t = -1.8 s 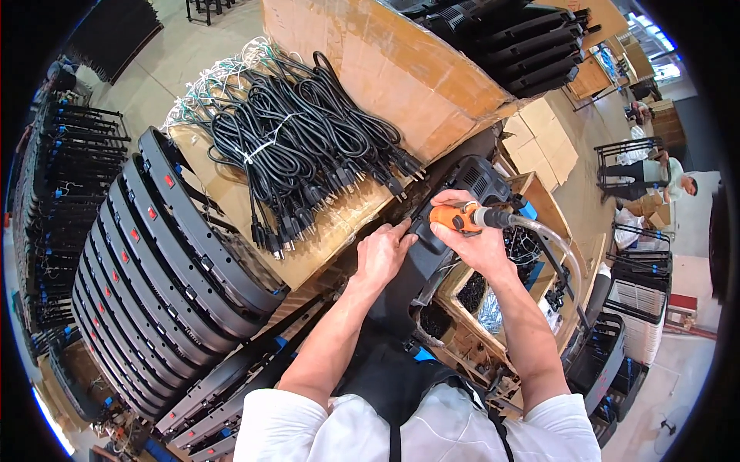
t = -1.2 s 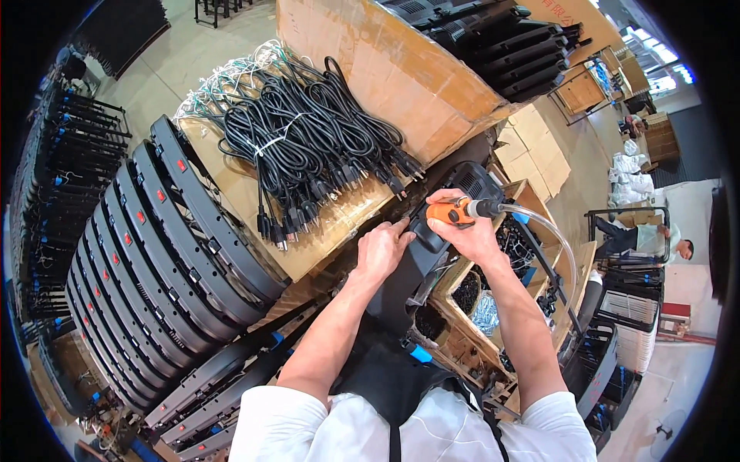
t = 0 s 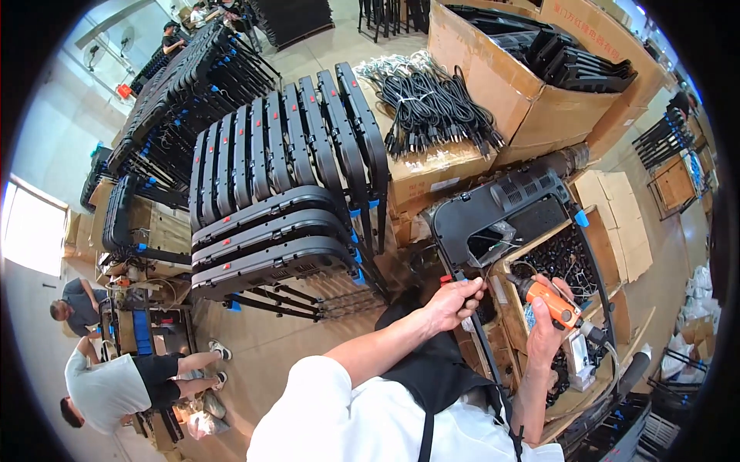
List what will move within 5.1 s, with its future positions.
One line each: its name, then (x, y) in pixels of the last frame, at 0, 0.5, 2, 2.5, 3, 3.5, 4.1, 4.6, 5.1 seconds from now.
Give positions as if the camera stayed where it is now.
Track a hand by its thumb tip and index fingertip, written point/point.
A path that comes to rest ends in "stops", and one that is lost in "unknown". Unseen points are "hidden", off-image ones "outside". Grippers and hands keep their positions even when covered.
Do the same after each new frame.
orange pneumatic screwdriver: (554, 305) (546, 314) (505, 297) (493, 284) (476, 274) (480, 269) (484, 265) (478, 248) (466, 239)
left hand: (478, 279)/(483, 287) (479, 283)/(490, 285) (438, 248)/(446, 245) (455, 253)/(471, 254) (457, 253)/(470, 254) (430, 239)/(438, 243) (443, 248)/(450, 254) (447, 260)/(450, 265) (440, 256)/(446, 265)
right hand: (538, 302)/(557, 280) (530, 309)/(551, 289) (483, 295)/(501, 275) (470, 284)/(486, 263) (459, 276)/(468, 255) (459, 277)/(467, 257) (462, 267)/(476, 243) (456, 249)/(467, 227) (447, 242)/(453, 227)

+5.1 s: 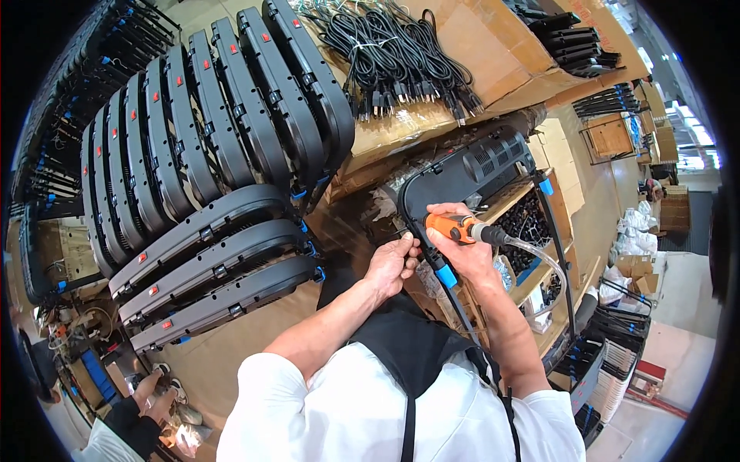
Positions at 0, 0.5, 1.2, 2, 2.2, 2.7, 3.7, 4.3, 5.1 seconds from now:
orange pneumatic screwdriver: (454, 228) (461, 225) (491, 215) (472, 172) (465, 169) (465, 167) (540, 218) (565, 247) (576, 212)
left hand: (409, 235)/(417, 244) (404, 223)/(412, 231) (422, 197)/(431, 203) (438, 208)/(450, 213) (436, 208)/(444, 217) (429, 211)/(434, 211) (452, 205)/(460, 206) (481, 210)/(484, 221) (519, 188)/(524, 198)
right hand: (432, 232)/(436, 212) (436, 233)/(446, 204) (465, 221)/(478, 190) (451, 177)/(459, 152) (443, 176)/(448, 154) (441, 176)/(445, 158) (520, 216)/(533, 191) (552, 246)/(562, 224) (562, 205)/(571, 195)

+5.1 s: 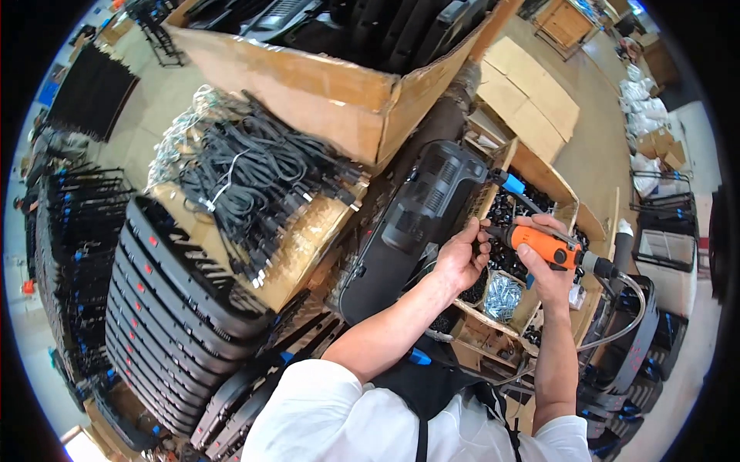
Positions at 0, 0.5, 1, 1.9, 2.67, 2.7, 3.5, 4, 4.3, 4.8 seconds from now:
orange pneumatic screwdriver: (546, 246) (549, 178) (530, 163) (515, 155) (502, 119) (503, 119) (507, 131) (508, 137) (512, 139) (512, 119)
black vented plastic housing with metal frame: (399, 237) (399, 237) (399, 237) (399, 237) (399, 237) (399, 237) (399, 237) (399, 237) (399, 237) (376, 231)
left hand: (472, 218)/(483, 227) (484, 231)/(494, 237) (475, 218)/(481, 221) (465, 187)/(470, 189) (454, 173)/(463, 175) (454, 173)/(462, 174) (455, 176)/(463, 175) (451, 181)/(458, 181) (451, 180)/(457, 181) (448, 130)/(454, 139)
right hand: (522, 249)/(535, 218) (528, 176)/(539, 156) (508, 167)/(515, 148) (502, 167)/(507, 148) (498, 151)/(493, 137) (498, 151)/(494, 137) (504, 159)/(500, 144) (504, 165)/(505, 153) (507, 164)/(506, 151) (502, 147)/(497, 135)

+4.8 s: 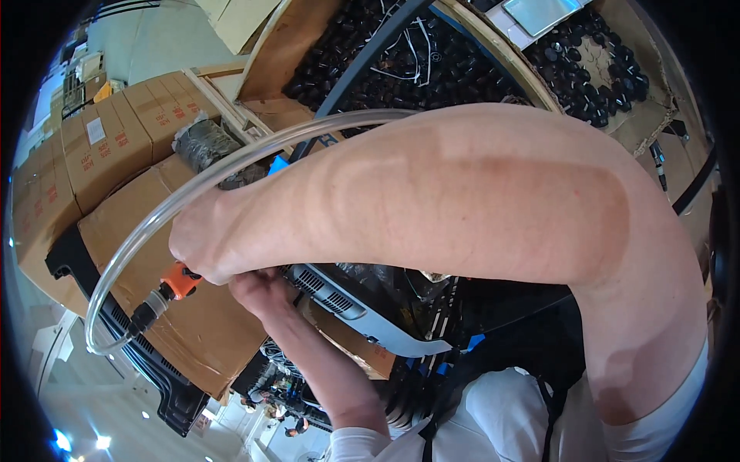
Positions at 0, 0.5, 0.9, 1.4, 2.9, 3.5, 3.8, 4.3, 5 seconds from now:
orange pneumatic screwdriver: (180, 280) (195, 278) (180, 246) (209, 225) (222, 214) (269, 262) (229, 236) (213, 228) (203, 225)
black vented plastic housing with metal frame: (345, 306) (334, 305) (340, 305) (341, 303) (379, 267) (393, 249) (400, 244) (383, 257) (389, 250)
left hand: (234, 256)/(243, 244) (240, 235)/(230, 222) (257, 188)/(233, 177) (265, 184)/(246, 172) (253, 170)/(258, 163) (258, 173)/(264, 168) (260, 170)/(265, 163) (226, 196)/(234, 179) (279, 190)/(274, 186)
right hand: (217, 257)/(209, 249) (231, 263)/(223, 257) (236, 242)/(226, 234) (238, 250)/(214, 233) (244, 238)/(229, 215) (273, 258)/(246, 260) (249, 251)/(230, 241) (234, 251)/(217, 230) (225, 250)/(204, 229)

